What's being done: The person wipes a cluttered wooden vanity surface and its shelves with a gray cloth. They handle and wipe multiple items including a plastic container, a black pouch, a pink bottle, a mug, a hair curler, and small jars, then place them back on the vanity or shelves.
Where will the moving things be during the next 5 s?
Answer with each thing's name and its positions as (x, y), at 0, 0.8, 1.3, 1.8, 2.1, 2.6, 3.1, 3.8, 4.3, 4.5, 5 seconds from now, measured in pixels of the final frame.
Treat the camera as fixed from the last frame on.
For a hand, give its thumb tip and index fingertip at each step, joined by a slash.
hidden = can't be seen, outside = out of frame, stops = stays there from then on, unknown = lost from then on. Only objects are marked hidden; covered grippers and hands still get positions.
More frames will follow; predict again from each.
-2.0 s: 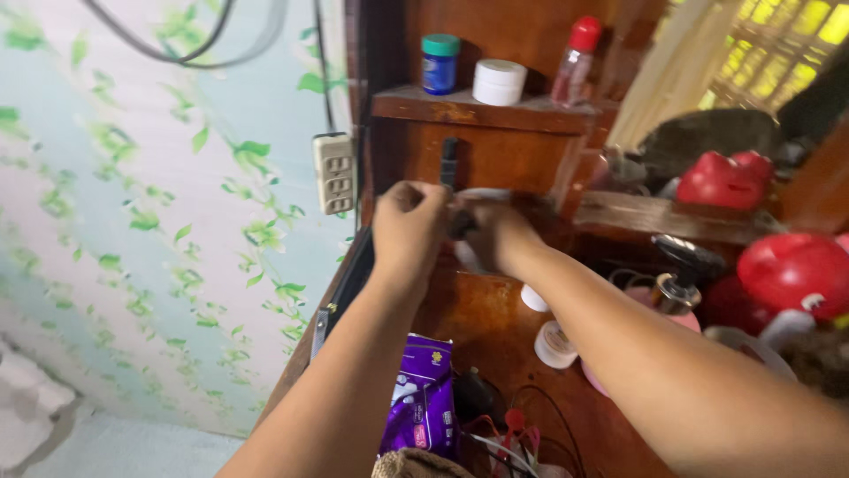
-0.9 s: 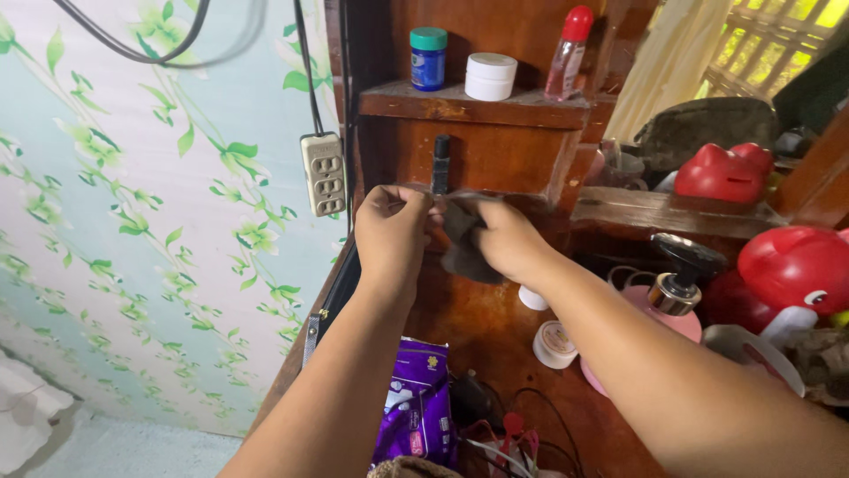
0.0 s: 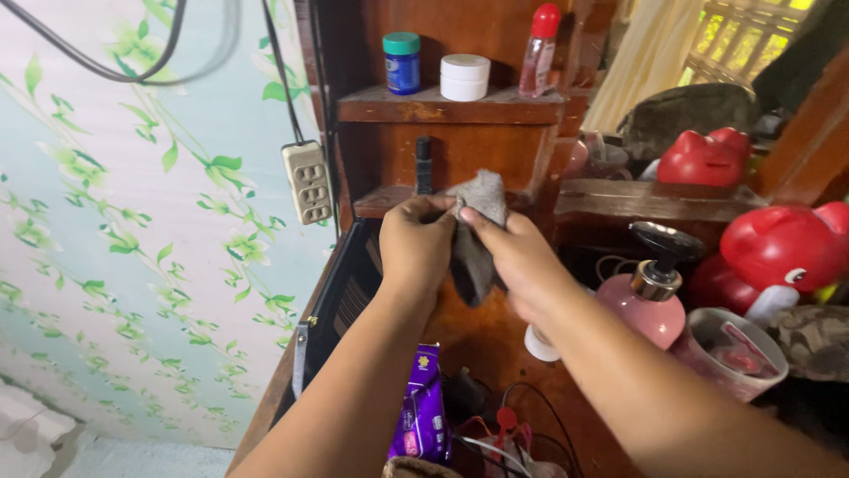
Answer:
gray cloth: (478, 228) (522, 312) (505, 303) (478, 196) (448, 186) (365, 194) (364, 192) (372, 214) (506, 124) (447, 129) (352, 152)
slim black bottle: (423, 166) (423, 166) (423, 166) (416, 158) (382, 204) (367, 228) (370, 227) (370, 237) (378, 238) (374, 244) (369, 245)
left hand: (454, 211)/(454, 206) (583, 202)/(587, 202) (533, 175)/(517, 170) (428, 174)/(405, 169) (396, 214)/(376, 217) (379, 242)/(363, 251) (378, 238)/(362, 245) (373, 242)/(359, 248) (378, 245)/(369, 254) (373, 249)/(362, 257) (370, 249)/(358, 257)
right hand: (474, 219)/(462, 223) (528, 268)/(517, 274) (512, 266)/(507, 259) (481, 205)/(489, 198) (449, 220)/(450, 192) (374, 212)/(373, 200) (382, 212)/(375, 195) (390, 206)/(373, 196) (550, 117)/(542, 113) (471, 122)/(457, 110) (362, 151)/(353, 134)

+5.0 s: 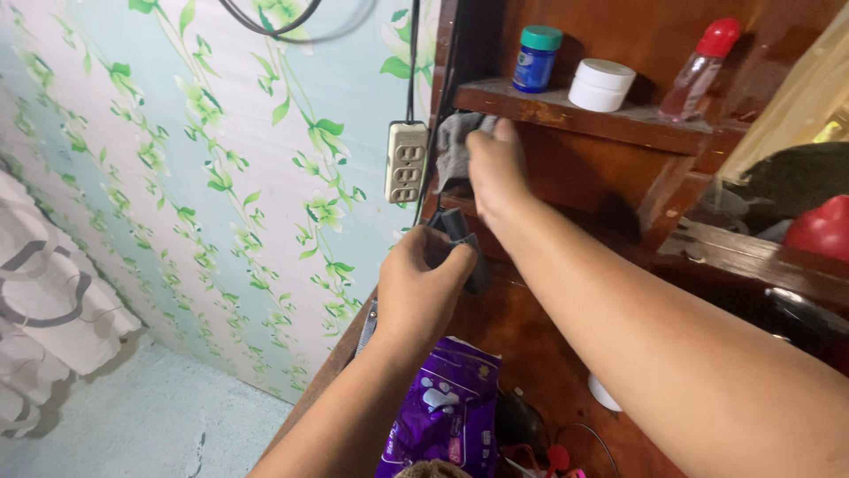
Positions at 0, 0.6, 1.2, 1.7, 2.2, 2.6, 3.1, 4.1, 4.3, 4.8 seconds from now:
gray cloth: (456, 143) (452, 156) (501, 194) (545, 196) (530, 251) (575, 287) (595, 311) (652, 384) (648, 382) (675, 318)
slim black bottle: (463, 243) (470, 243) (482, 249) (517, 274) (512, 276) (568, 305) (600, 230) (791, 199) (819, 194) (809, 239)
small clear bottle with red cap: (698, 70) (698, 70) (698, 70) (698, 70) (698, 70) (698, 70) (698, 70) (698, 70) (698, 70) (732, 40)
left hand: (465, 248)/(449, 253) (471, 246)/(456, 251) (479, 248)/(466, 256) (515, 275)/(499, 270) (526, 282)/(491, 211) (587, 318)/(560, 242) (587, 239)/(579, 226) (770, 213)/(766, 189) (792, 195)/(783, 137) (761, 31)/(721, 3)
right hand: (466, 145)/(461, 125) (468, 152)/(467, 122) (517, 227)/(513, 198) (557, 228)/(556, 219) (525, 258)/(514, 241) (599, 228)/(578, 269) (591, 326)/(605, 263) (670, 356)/(654, 322) (662, 353)/(647, 321) (701, 295)/(695, 256)

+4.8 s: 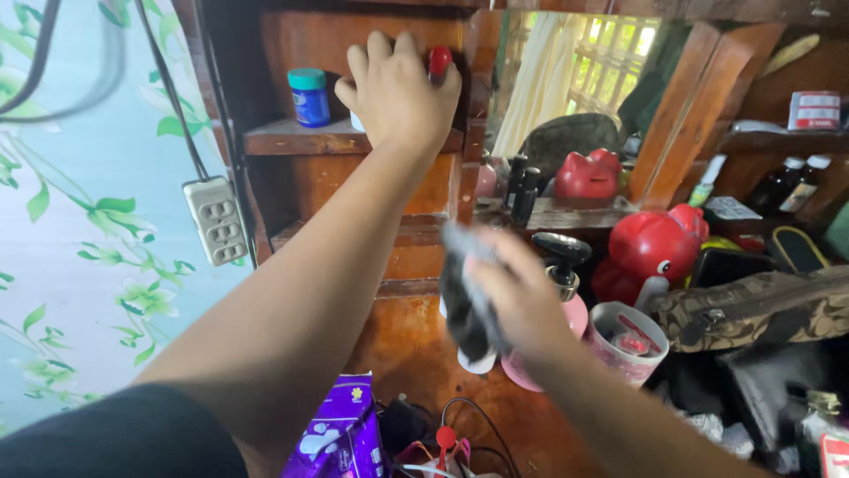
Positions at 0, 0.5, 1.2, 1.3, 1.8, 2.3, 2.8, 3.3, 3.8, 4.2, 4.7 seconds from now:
gray cloth: (467, 292) (396, 154) outside outside outside outside outside outside outside outside outside
small clear bottle with red cap: (438, 77) (389, 74) (257, 142) (234, 148) (204, 159) (230, 158) (213, 171) (275, 182) (266, 199) (266, 208) (244, 206)
left hand: (449, 69)/(417, 53) (401, 89)/(372, 84) (263, 146)/(235, 151) (240, 149)/(212, 153) (210, 157)/(180, 163) (228, 159)/(200, 165) (216, 171)/(191, 171) (276, 185)/(250, 196) (263, 203)/(238, 212) (268, 210)/(242, 223) (245, 207)/(219, 217)
right hand: (474, 268)/(466, 240) outside outside outside outside outside outside outside outside outside outside

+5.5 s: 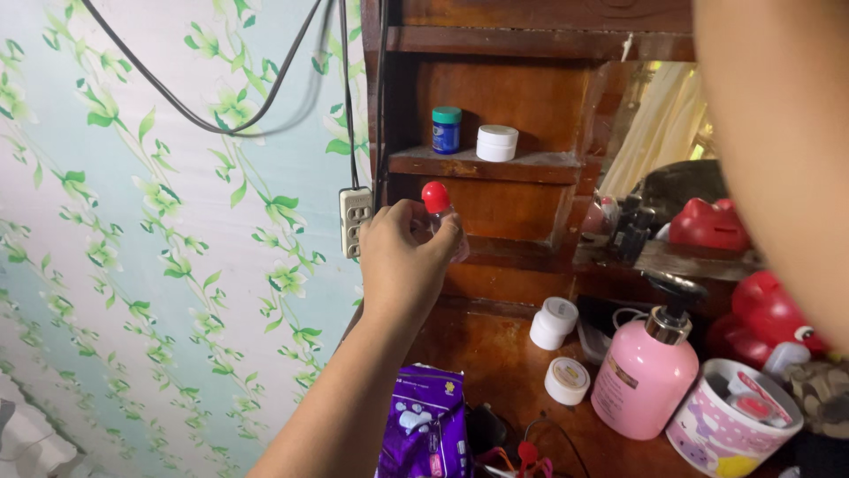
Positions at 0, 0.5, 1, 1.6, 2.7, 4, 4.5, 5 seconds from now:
gray cloth: hidden hidden (435, 31) (499, 145) (627, 246) (597, 182) (526, 376) (526, 376)
small clear bottle with red cap: (443, 219) (441, 202) (450, 213) (470, 236) (538, 301) (566, 347) stops
small white jar: (496, 143) (496, 143) (496, 143) (496, 143) (496, 143) (503, 169) (481, 298) (497, 310)
left hand: (454, 221)/(430, 223) (454, 207)/(432, 216) (454, 205)/(432, 209) (466, 228)/(441, 233) (534, 308)/(521, 304) (514, 184)/(475, 181) (490, 322)/(463, 293) (460, 284)/(500, 317)
right hand: (532, 19)/(520, 19) (460, 6)/(442, 4) (464, 42)/(440, 26) (514, 169)/(495, 138) (625, 241)/(614, 228) (592, 171)/(579, 171) (510, 282)/(500, 273) (494, 308)/(489, 307)

